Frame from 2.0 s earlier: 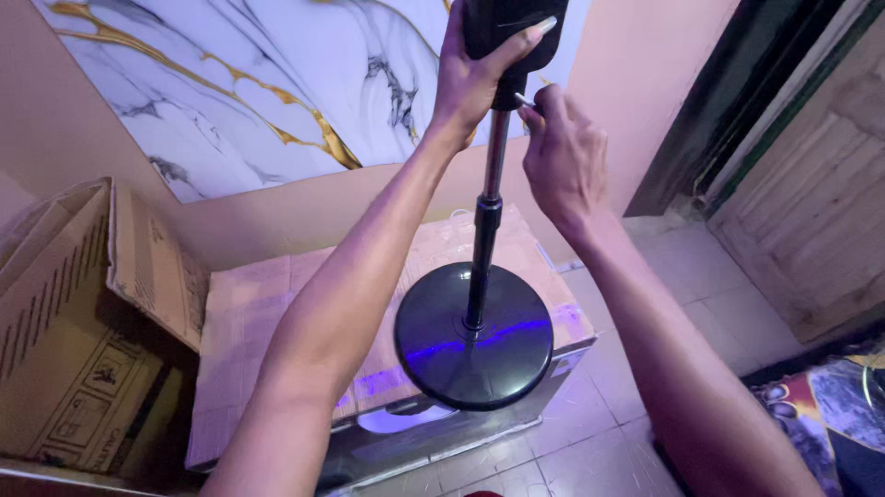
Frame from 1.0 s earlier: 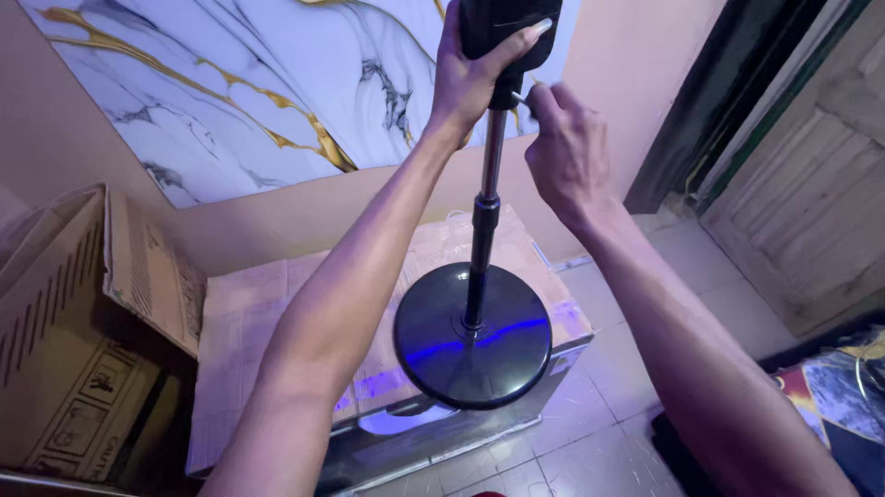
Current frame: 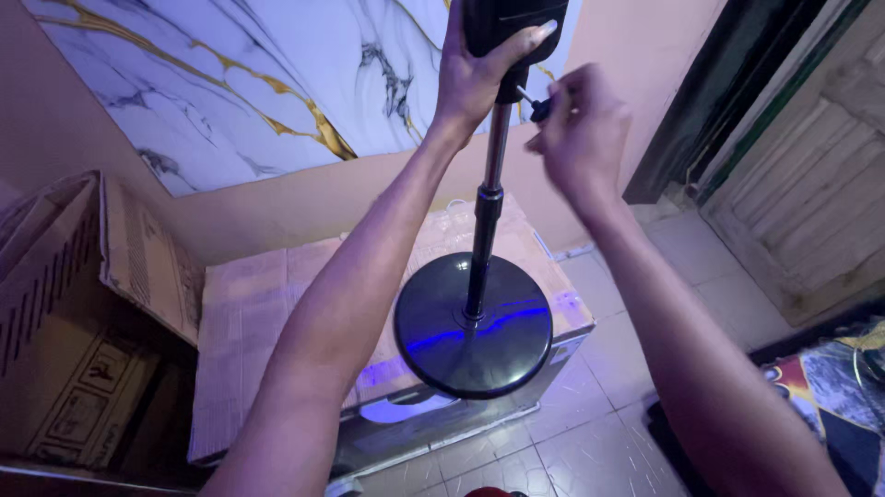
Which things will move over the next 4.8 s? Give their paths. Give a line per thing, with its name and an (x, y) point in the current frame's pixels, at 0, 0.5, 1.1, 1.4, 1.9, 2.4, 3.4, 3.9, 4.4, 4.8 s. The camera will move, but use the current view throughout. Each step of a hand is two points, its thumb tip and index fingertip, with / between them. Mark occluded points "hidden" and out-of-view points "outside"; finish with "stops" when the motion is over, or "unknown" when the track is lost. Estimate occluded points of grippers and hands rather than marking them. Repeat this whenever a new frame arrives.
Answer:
black fan body housing: (513, 14) (512, 2) outside outside outside outside outside outside outside outside
locking screw with black knob: (536, 106) (526, 96) (537, 98) (531, 102) (537, 90) (540, 85) (527, 90) (522, 94) (534, 86) (533, 88)
left hand: (536, 38)/(508, 4) (537, 39)/(506, 6) (540, 40)/(503, 2) (538, 40)/(500, 4) (541, 30)/(513, 2) (531, 11)/(526, 4) (495, 51)/(515, 64) (482, 49)/(510, 62) (536, 24)/(525, 21) (523, 16)/(513, 16)
right hand: (553, 87)/(562, 88) (536, 92)/(541, 116) (521, 109)/(542, 101) (540, 82)/(532, 106) (552, 111)/(535, 101) (537, 93)/(553, 88) (537, 84)/(554, 107) (525, 96)/(536, 117) (531, 94)/(539, 86) (526, 93)/(552, 73)

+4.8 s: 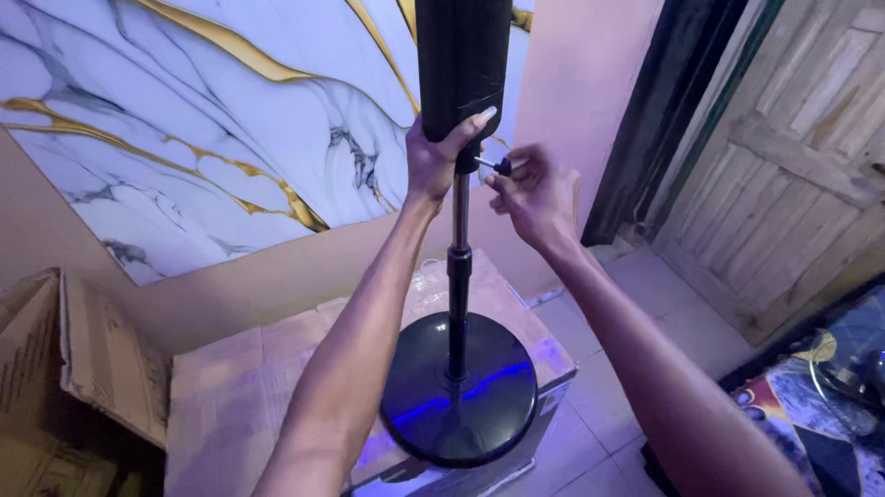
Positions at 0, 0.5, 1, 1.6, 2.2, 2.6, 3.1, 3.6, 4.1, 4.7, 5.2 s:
black fan body housing: (462, 41) (461, 42) (466, 42) (469, 52) (478, 57) (474, 59) (477, 58) (476, 47) (460, 53) (412, 42) (385, 57)
fan stand with round black base: (458, 331) (458, 331) (458, 331) (458, 331) (458, 331) (458, 331) (458, 331) (458, 331) (458, 331) (464, 326) (563, 404)
locking screw with black knob: (498, 166) (490, 164) (496, 165) (488, 161) (493, 157) (498, 164) (499, 162) (510, 118) (493, 135) (473, 106) (461, 147)
left hand: (483, 113)/(474, 111) (484, 113)/(473, 108) (480, 112)/(475, 106) (480, 113)/(479, 108) (491, 112)/(483, 106) (488, 112)/(480, 107) (491, 110)/(484, 104) (498, 48)/(490, 48) (478, 75)/(479, 83) (424, 61)/(448, 59) (409, 101)/(438, 97)
right hand: (492, 171)/(512, 153) (492, 173)/(512, 164) (497, 172)/(496, 153) (487, 160)/(504, 163) (498, 156)/(513, 153) (490, 172)/(510, 164) (507, 144)/(501, 171) (495, 121)/(504, 112) (497, 143)/(499, 133) (467, 187)/(462, 173) (508, 201)/(517, 227)

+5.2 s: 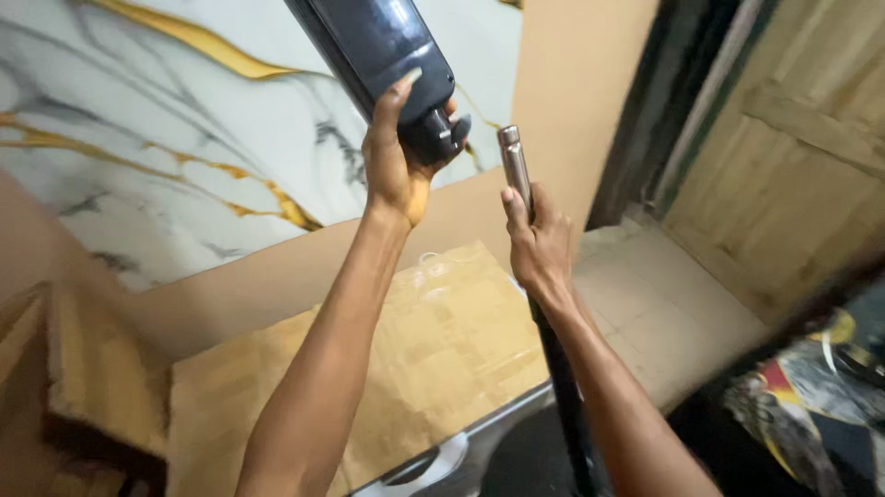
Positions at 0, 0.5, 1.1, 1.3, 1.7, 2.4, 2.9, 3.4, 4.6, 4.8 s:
black fan body housing: (371, 34) (585, 115) outside outside outside outside hidden hidden hidden outside
fan stand with round black base: (564, 387) outside outside outside outside hidden hidden outside outside outside
locking screw with black knob: (456, 131) (647, 275) outside outside outside outside hidden hidden outside outside
left hand: (399, 83)/(428, 77) (606, 212)/(641, 212) outside outside outside outside unknown
right hand: (506, 186)/(515, 212) (720, 302)/(733, 334) outside outside outside unknown

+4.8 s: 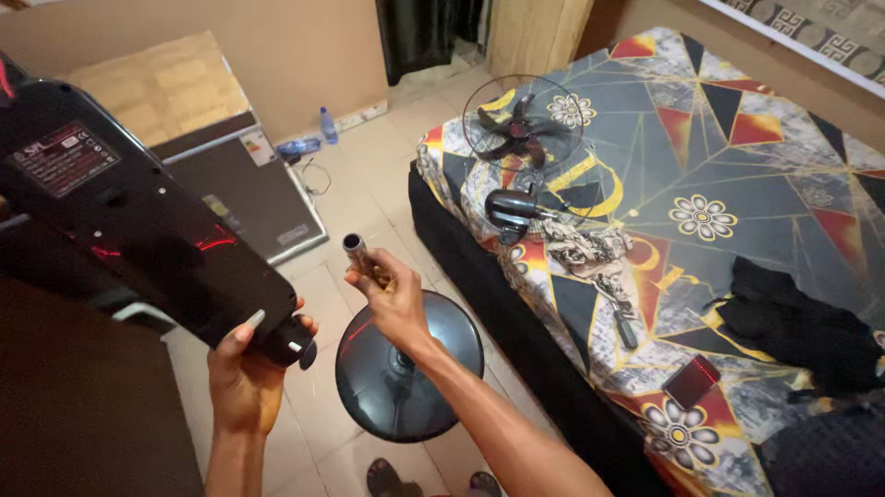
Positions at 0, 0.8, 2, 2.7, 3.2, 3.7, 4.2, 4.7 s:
black fan body housing: (142, 221) (16, 75) (127, 140) (145, 141) (172, 154) (260, 189) (365, 214) (394, 188)
fan stand with round black base: (397, 345) (343, 268) (335, 309) (342, 316) (338, 332) (319, 322) stops
locking screw with black knob: (304, 353) (179, 213) (184, 190) (194, 183) (196, 199) (276, 247) (384, 303) (414, 277)
left hand: (240, 330)/(277, 304) (127, 182)/(151, 165) (164, 179)/(172, 178) (179, 176)/(185, 171) (184, 194)/(195, 187) (271, 246)/(274, 239) (372, 285)/(373, 265) (400, 256)/(399, 240)
right hand: (349, 275)/(352, 260) (262, 128)/(260, 121) (274, 231)/(278, 226) (284, 252)/(281, 246) (273, 268)/(275, 255) (272, 243)/(275, 246) (387, 300)/(391, 302) (417, 279)/(414, 286)

